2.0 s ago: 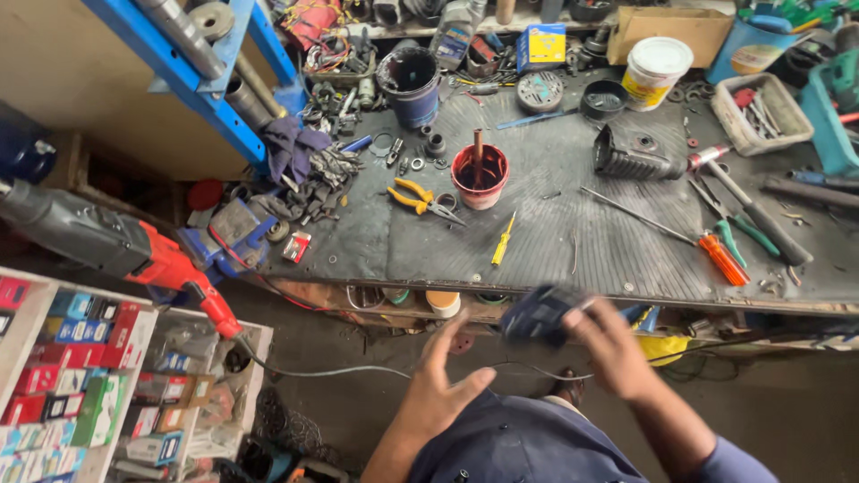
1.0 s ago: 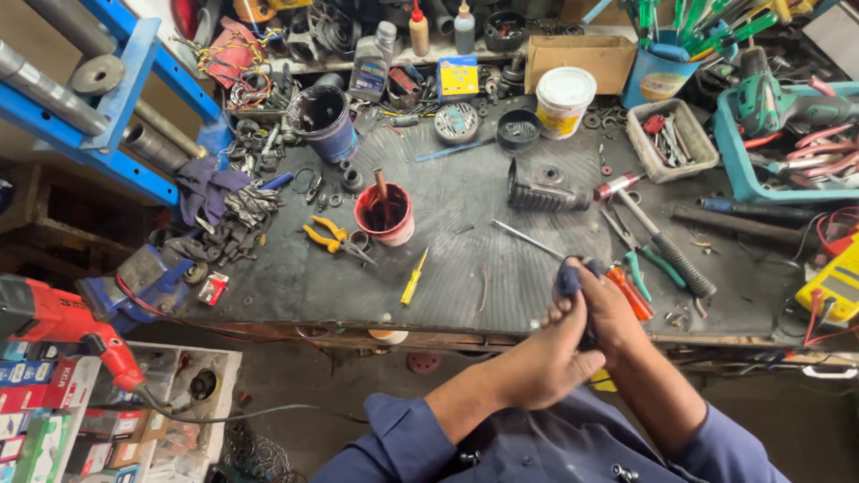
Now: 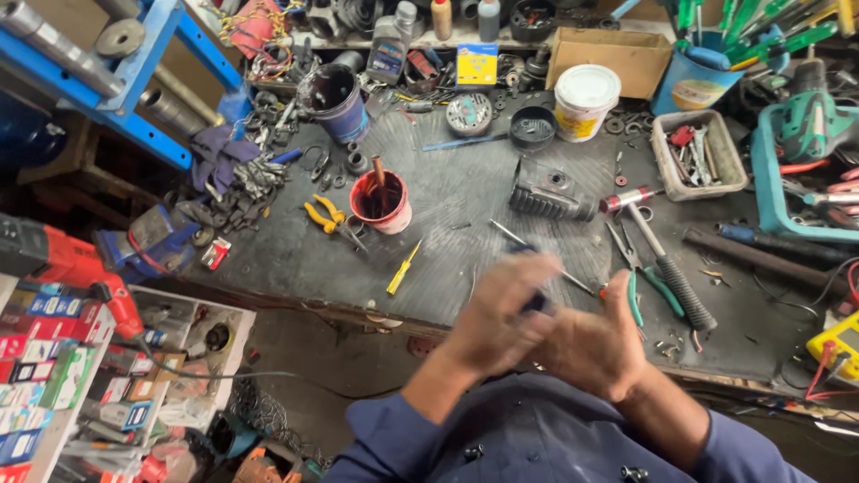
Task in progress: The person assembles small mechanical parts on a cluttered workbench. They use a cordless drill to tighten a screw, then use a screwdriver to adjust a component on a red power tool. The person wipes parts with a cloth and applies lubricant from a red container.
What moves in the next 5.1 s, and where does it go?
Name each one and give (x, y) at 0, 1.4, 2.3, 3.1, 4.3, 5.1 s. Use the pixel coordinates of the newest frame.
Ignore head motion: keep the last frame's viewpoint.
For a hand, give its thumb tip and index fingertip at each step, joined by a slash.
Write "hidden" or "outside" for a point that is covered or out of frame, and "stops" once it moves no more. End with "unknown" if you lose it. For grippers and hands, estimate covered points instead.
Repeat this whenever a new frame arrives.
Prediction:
navy striped cloth: (534, 298) (485, 300) (498, 251) (498, 251) (504, 286) (500, 282)
red grease tub with stick: (381, 201) (381, 201) (396, 200) (398, 120) stops
left hand: (529, 322)/(527, 288) (450, 299)/(464, 287) (379, 220)/(336, 149) (443, 238)/(446, 200) (489, 252)/(488, 247) (481, 296)/(485, 293)
right hand: (633, 281)/(515, 303) (469, 314)/(466, 282) (426, 312)/(451, 283) (460, 333)/(484, 306) (502, 307)/(507, 295) (500, 306)/(507, 295)

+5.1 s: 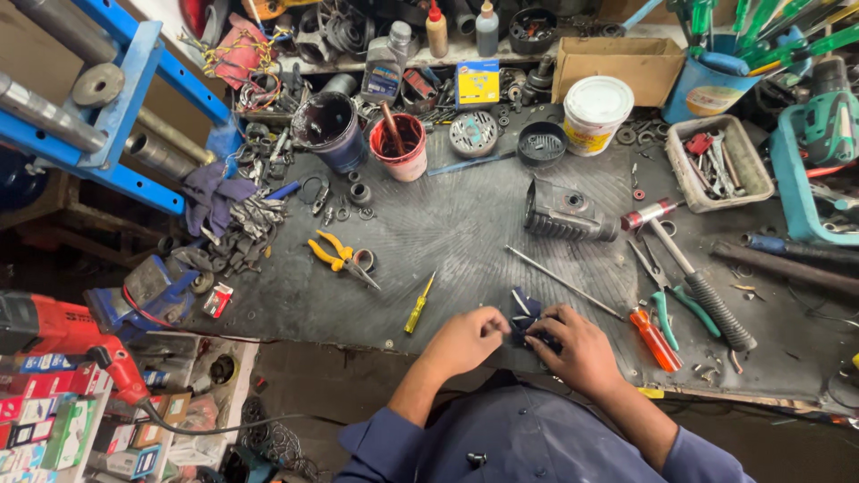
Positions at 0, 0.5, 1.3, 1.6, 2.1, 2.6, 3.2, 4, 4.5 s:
navy striped cloth: (528, 319) (535, 326) (477, 294) (505, 251) stops
long orange-handled screwdriver: (628, 318) (628, 318) (628, 318) (623, 310) (643, 282) (474, 316) (288, 354) (184, 386) (182, 360)
left hand: (506, 332)/(511, 328) (525, 340)/(520, 322) (420, 362)/(421, 338) (319, 395)/(325, 383) (329, 394)/(340, 386) (413, 382)/(425, 373) (262, 389)/(274, 360) (94, 441)/(77, 414) (72, 402)/(83, 386)
right hand: (529, 343)/(535, 330) (535, 337)/(537, 324) (466, 317)/(457, 290) (538, 270)/(545, 261) (580, 285)/(584, 298) (529, 280)/(534, 276) (258, 392)/(250, 368) (142, 380)/(137, 373) (125, 363)/(120, 362)

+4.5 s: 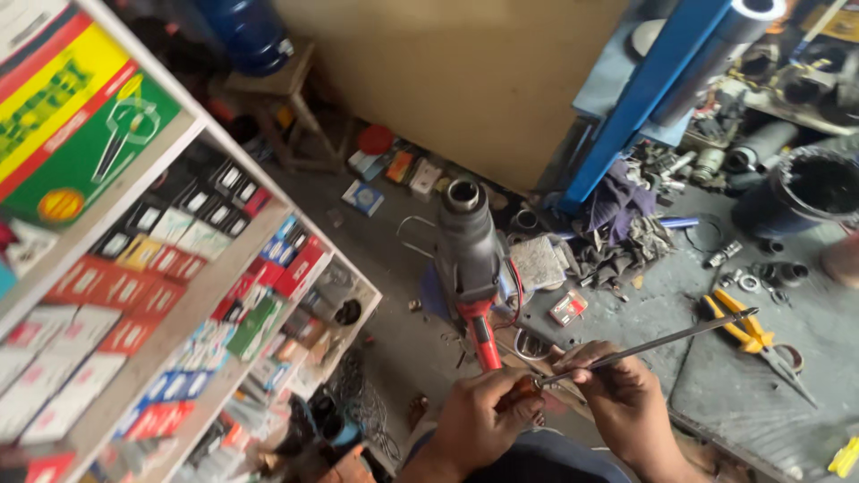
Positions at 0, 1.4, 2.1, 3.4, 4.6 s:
long orange-handled screwdriver: (564, 376) (440, 343) (615, 230) (553, 182) (552, 200)
left hand: (540, 403)/(527, 379) (409, 360)/(400, 324) (374, 299)/(380, 288) (526, 106)/outside (606, 196)/(608, 61)
right hand: (575, 374)/(575, 372) (494, 405)/(535, 373) (667, 177)/(609, 224) (504, 258)/(508, 241) (511, 272)/(514, 253)

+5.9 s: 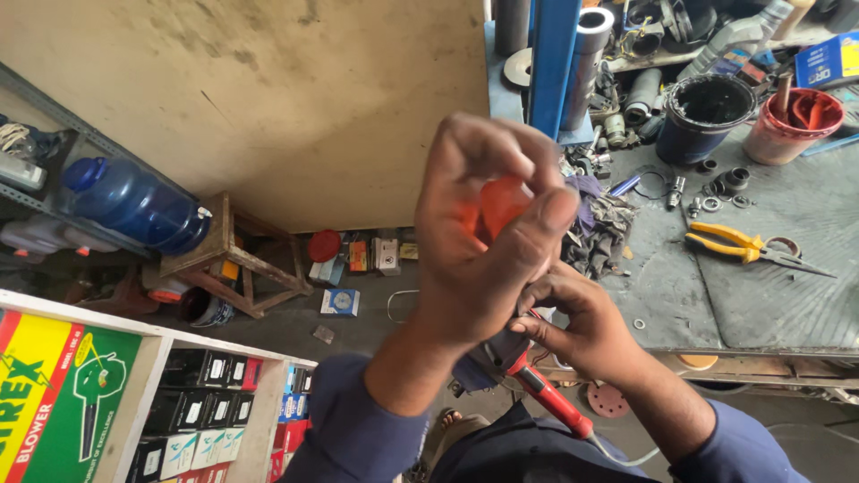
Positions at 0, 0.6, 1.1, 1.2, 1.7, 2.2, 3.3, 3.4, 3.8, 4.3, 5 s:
long orange-handled screwdriver: (503, 215) (541, 226) hidden hidden hidden (502, 259) (491, 262) (485, 246) hidden hidden hidden
left hand: (568, 180)/(524, 165) (504, 182)/(541, 206) (564, 214)/(571, 254) (593, 217)/(583, 268) (529, 204)/(503, 262) (521, 154)/(538, 148) (541, 174)/(546, 169) (558, 179)/(576, 210) (515, 226)/(535, 244) (553, 162)/(566, 225) (497, 219)/(529, 233)
right hand: (513, 327)/(522, 310) (515, 328)/(524, 312) (498, 337)/(490, 273) (489, 338)/(481, 283) (469, 359)/(503, 273) (477, 362)/(503, 289) (494, 323)/(479, 281) (482, 350)/(475, 288) (482, 368)/(498, 287) (474, 364)/(497, 289) (496, 328)/(499, 277)

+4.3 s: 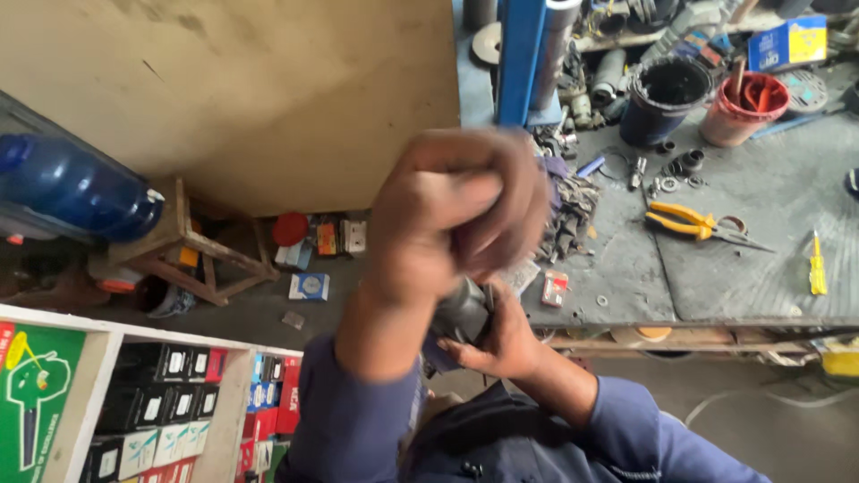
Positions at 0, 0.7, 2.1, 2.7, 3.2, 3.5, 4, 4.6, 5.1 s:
long orange-handled screwdriver: hidden hidden (451, 238) (476, 264) hidden hidden hidden (439, 223) hidden
left hand: (524, 143)/(537, 210) (467, 203)/(499, 217) (444, 147)/(474, 213) (462, 182)/(498, 239) (506, 154)/(484, 257) (447, 229)/(485, 236) (432, 204)/(447, 265) (503, 276)/(484, 245) (514, 263)/(508, 250)
right hand: (445, 347)/(467, 272) (466, 311)/(469, 260) (449, 352)/(452, 277) (449, 353)/(464, 274) (445, 351)/(465, 277) (443, 348)/(461, 263) (485, 358)/(480, 283) (514, 352)/(360, 311) (499, 222)/(459, 266)

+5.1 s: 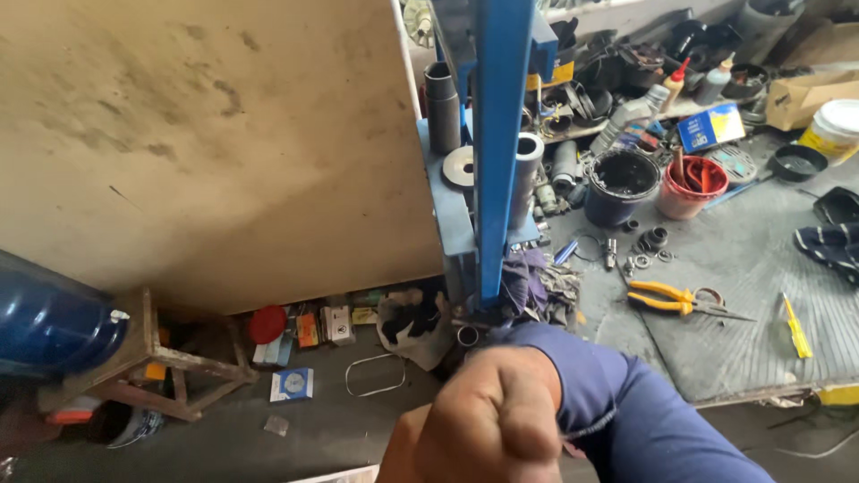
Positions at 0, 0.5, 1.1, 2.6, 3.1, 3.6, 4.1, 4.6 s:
left hand: (535, 436)/(525, 416) (491, 452)/(482, 447) (510, 478)/(481, 443) outside outside/(261, 478) outside outside outside
right hand: (539, 478)/outside outside/(544, 482) outside outside outside/(365, 469) outside/(423, 464) outside outside/(399, 445)

